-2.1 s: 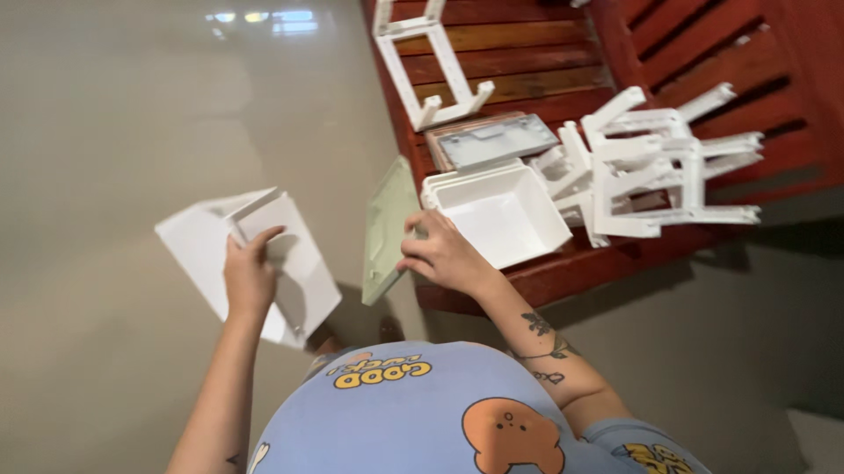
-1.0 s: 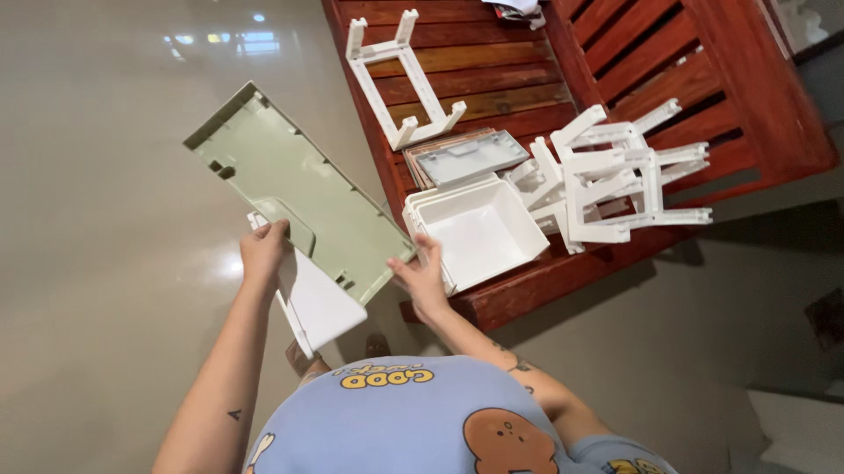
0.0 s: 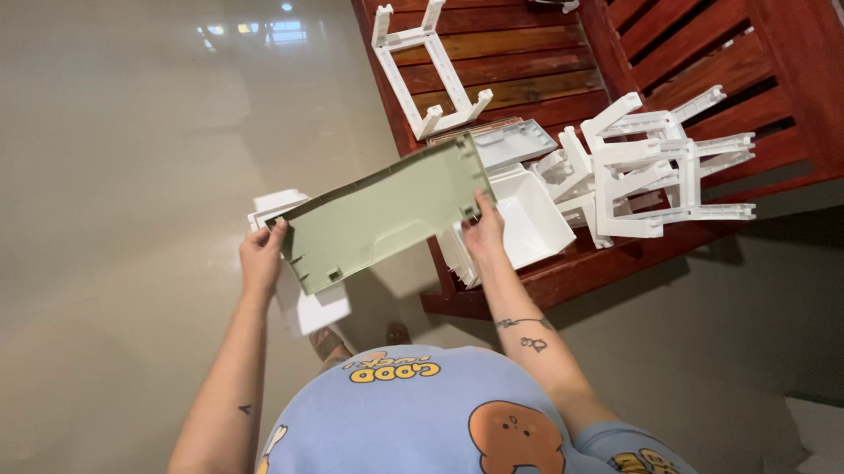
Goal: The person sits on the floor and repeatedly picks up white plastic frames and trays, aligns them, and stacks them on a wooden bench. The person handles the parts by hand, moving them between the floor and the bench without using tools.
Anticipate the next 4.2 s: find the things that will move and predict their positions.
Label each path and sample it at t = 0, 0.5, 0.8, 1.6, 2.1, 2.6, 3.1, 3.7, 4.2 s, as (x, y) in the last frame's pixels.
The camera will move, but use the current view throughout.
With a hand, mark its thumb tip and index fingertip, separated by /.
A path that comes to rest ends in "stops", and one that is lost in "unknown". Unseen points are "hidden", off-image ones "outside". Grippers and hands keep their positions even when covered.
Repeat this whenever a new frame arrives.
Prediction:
green plastic lid: (382, 213) (408, 205) (452, 192) (488, 163) (485, 161) (487, 145) stops
white plastic bin: (298, 270) (341, 267) (335, 234) (386, 189) (398, 179) (391, 184) (469, 187) (536, 214) (509, 220)
left hand: (280, 225)/(285, 235) (317, 221)/(321, 245) (333, 218)/(341, 219) (384, 207)/(380, 205) (395, 203)/(400, 192) (392, 244)/(412, 229) (442, 208)/(394, 181) (478, 245)/(466, 226) (458, 248)/(445, 242)
right hand: (473, 193)/(469, 194) (403, 254)/(425, 225) (444, 227)/(453, 215) (476, 177)/(481, 179) (477, 180)/(489, 186) (424, 213)/(424, 194) (456, 259)/(462, 265) (489, 273)/(494, 247) (476, 275)/(475, 251)

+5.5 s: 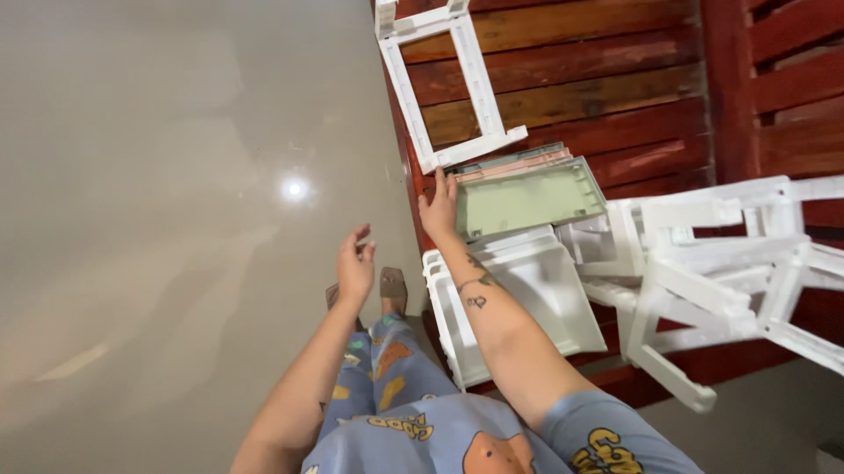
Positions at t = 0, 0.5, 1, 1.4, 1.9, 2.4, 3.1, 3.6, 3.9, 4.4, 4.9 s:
white plastic frame: (442, 84) (440, 90) (304, 181) (258, 264) (274, 252) (279, 250) (274, 278) stops
left hand: (371, 244)/(366, 228) (363, 266)/(364, 255) (302, 311)/(300, 299) (218, 357)/(207, 345) (259, 315)/(245, 304) (290, 300)/(278, 290) (315, 360)/(304, 334) (378, 400)/(374, 370) (469, 421)/(472, 400) (596, 427)/(593, 394) (644, 389)/(668, 367)
right hand: (421, 200)/(440, 168) (419, 168)/(433, 158) (367, 255)/(368, 240) (333, 305)/(329, 288) (334, 285)/(328, 276) (341, 269)/(334, 264) (335, 363)/(317, 332) (457, 411)/(476, 388) (515, 456)/(532, 443) (641, 463)/(651, 447) (687, 372)/(701, 346)

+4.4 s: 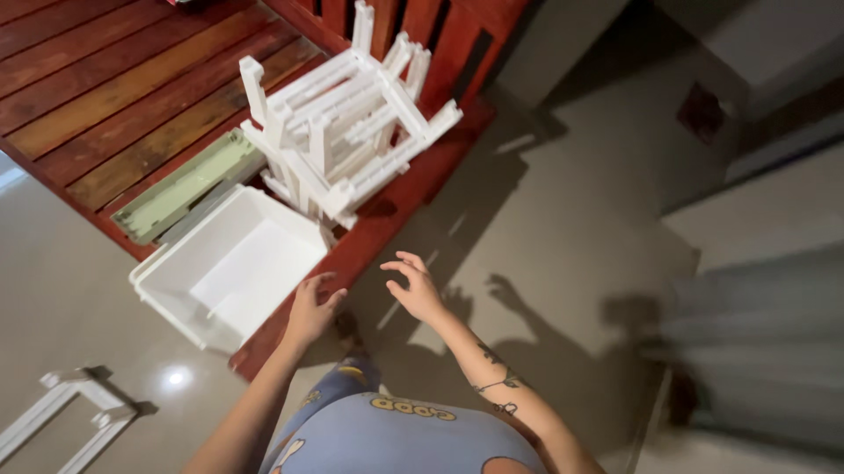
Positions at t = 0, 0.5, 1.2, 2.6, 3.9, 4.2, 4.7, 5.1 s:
white plastic frame: (359, 134) (362, 150) (364, 150) outside (65, 466) (74, 465) (80, 470) (84, 471)
left hand: (343, 291)/(327, 274) (355, 238)/(342, 209) (362, 245)/(346, 236) outside outside outside outside outside
right hand: (390, 284)/(386, 267) (388, 208)/(373, 185) (389, 209)/(362, 200) outside outside outside outside outside

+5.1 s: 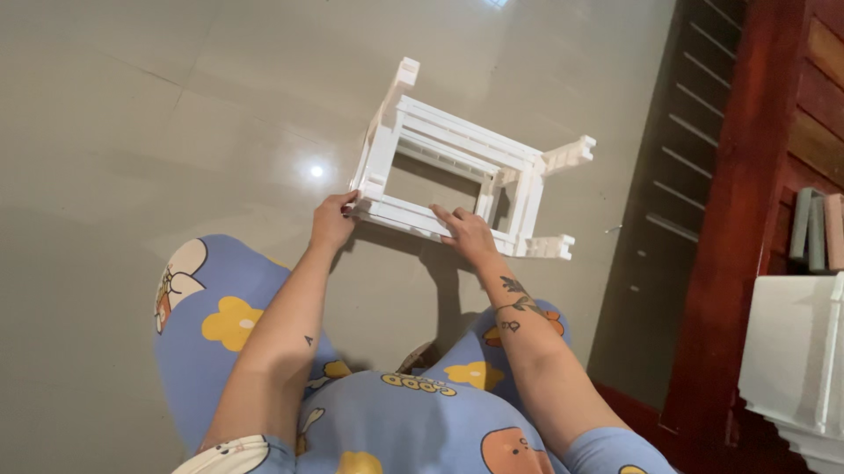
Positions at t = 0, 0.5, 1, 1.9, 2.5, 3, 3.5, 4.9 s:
white plastic frame: (451, 178) (453, 188) (454, 190) (457, 192) (453, 188) (438, 180) (428, 179) (409, 199)
left hand: (353, 215)/(355, 191) (361, 199)/(358, 207) (378, 222)/(361, 200) (379, 210)/(365, 194) (422, 236)/(394, 226) (494, 254)/(484, 239) (489, 258)/(469, 248) (474, 289)/(461, 261)
right hand: (442, 239)/(431, 205) (383, 208)/(383, 205) (377, 200)/(375, 210) (377, 191)/(378, 205) (432, 219)/(435, 215) (516, 256)/(507, 252) (499, 245)/(492, 254) (474, 270)/(467, 270)

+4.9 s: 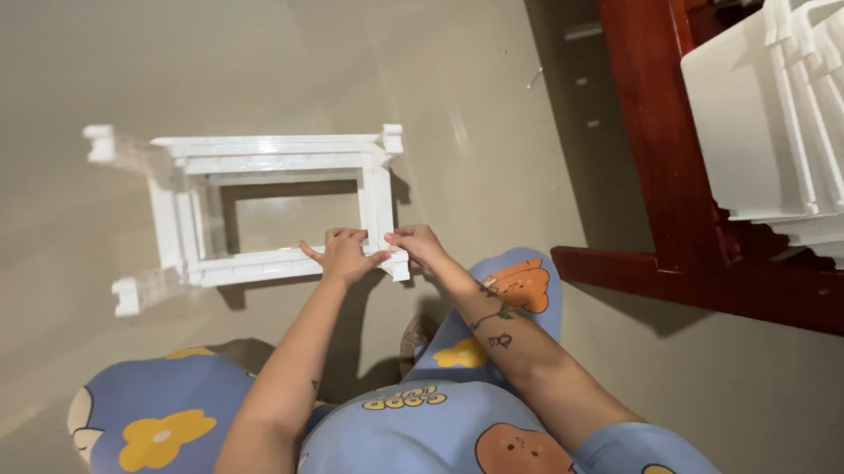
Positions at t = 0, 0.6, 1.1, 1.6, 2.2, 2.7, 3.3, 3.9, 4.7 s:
white plastic frame: (287, 216) (260, 178) (257, 175) (257, 175) (255, 189) (252, 178) (258, 189) stops
white plastic frame: (274, 208) (264, 160) (285, 141) (278, 167) (283, 172) (276, 169) (265, 215) (265, 213) (267, 207)
left hand: (390, 257)/(367, 235) (297, 260)/(315, 256) (277, 278)/(285, 279) (308, 257)/(320, 262) (310, 264)/(311, 270) (311, 252)/(318, 252) (378, 250)/(352, 218) (383, 249)/(362, 228) (290, 263)/(246, 240)
right hand: (389, 235)/(387, 237) (386, 155)/(377, 154) (381, 214)/(380, 225) (338, 253)/(339, 252) (333, 261)/(333, 259) (378, 159)/(374, 154) (406, 211)/(400, 220) (383, 212)/(387, 220) (384, 244)/(390, 212)

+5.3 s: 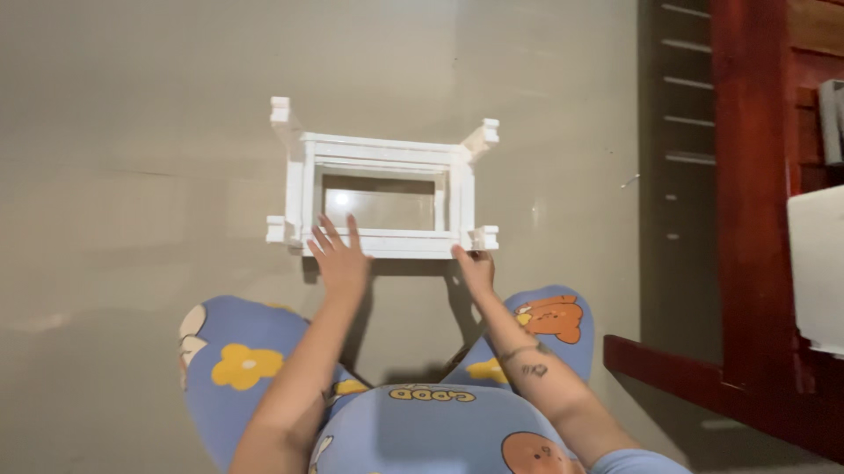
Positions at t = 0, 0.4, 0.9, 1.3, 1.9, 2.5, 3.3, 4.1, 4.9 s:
white plastic frame: (382, 195) (394, 172) stops
left hand: (375, 256)/(347, 212) (394, 277)/(363, 228) (446, 304)/(433, 234) (651, 464)/(664, 353) outside outside outside outside outside
right hand: (457, 244)/(464, 240) (451, 241)/(472, 232) (503, 284)/(520, 216) (808, 400)/outside outside outside outside outside outside

